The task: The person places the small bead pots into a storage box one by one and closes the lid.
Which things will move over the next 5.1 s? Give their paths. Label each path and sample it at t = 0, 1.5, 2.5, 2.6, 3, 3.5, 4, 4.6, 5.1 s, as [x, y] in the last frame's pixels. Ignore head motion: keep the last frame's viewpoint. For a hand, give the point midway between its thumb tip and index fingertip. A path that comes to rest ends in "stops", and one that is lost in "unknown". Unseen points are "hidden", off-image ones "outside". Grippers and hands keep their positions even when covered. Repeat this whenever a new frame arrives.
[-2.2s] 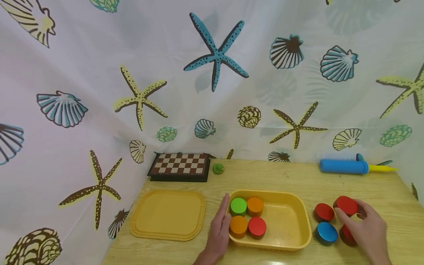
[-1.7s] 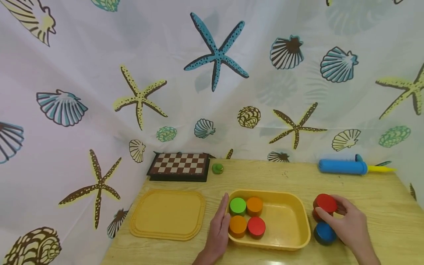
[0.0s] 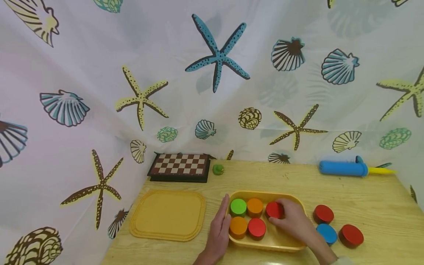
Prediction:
red bead pot: [351, 236] hidden [352, 236] [351, 236] [350, 235] [351, 236] [351, 234] [337, 221] [308, 211]
right hand: [256, 203] [297, 196] [327, 221] [326, 221] [325, 221] [325, 221] [326, 219] [311, 209] [285, 201]

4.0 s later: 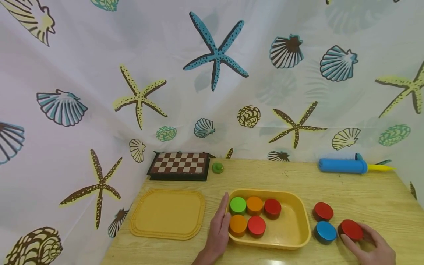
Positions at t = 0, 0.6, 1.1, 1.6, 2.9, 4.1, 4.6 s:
red bead pot: [350, 231] [336, 218] [308, 209] [292, 205] stops
right hand: [325, 217] [310, 207] [284, 199] [269, 196] [268, 199] [298, 201] [301, 199]

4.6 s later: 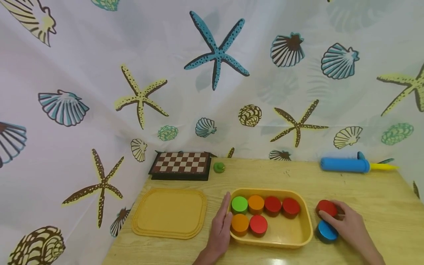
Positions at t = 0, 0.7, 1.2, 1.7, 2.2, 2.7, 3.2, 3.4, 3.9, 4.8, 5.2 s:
red bead pot: [327, 209] [330, 207] [332, 205] [329, 204] [307, 212] [288, 222] [280, 226] [278, 226] stops
right hand: [302, 198] [305, 197] [307, 195] [304, 194] [282, 203] [267, 214] [260, 219] [258, 219] [259, 213] [296, 204] [298, 212]

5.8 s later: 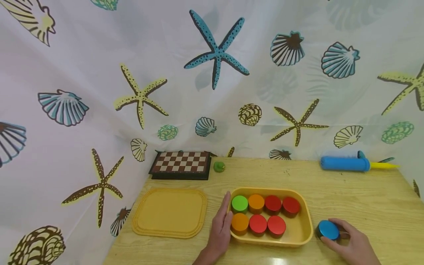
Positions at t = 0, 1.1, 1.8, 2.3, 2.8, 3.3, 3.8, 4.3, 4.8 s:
blue bead pot: [328, 230] [322, 219] [301, 223] [297, 225] [295, 226] [295, 230] stops
right hand: [301, 216] [296, 206] [274, 212] [271, 216] [271, 217] [274, 207] [255, 209] [205, 249] [185, 235]

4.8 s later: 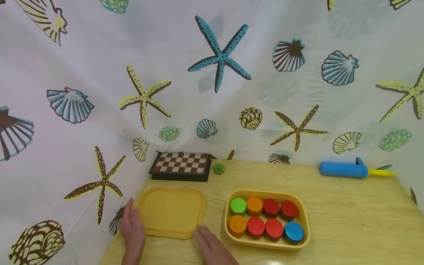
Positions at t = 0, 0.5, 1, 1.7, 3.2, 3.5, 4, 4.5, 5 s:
yellow box lid: [170, 213] [170, 213] [171, 213] [169, 213] [186, 192] [219, 182] [252, 185] [267, 200] hidden
left hand: [130, 194] [132, 195] [138, 196] [131, 196] [130, 183] [160, 176] [194, 171] [212, 179] unknown
right hand: [184, 235] [185, 216] [185, 213] [185, 212] [220, 186] [249, 176] [279, 178] [285, 185] unknown

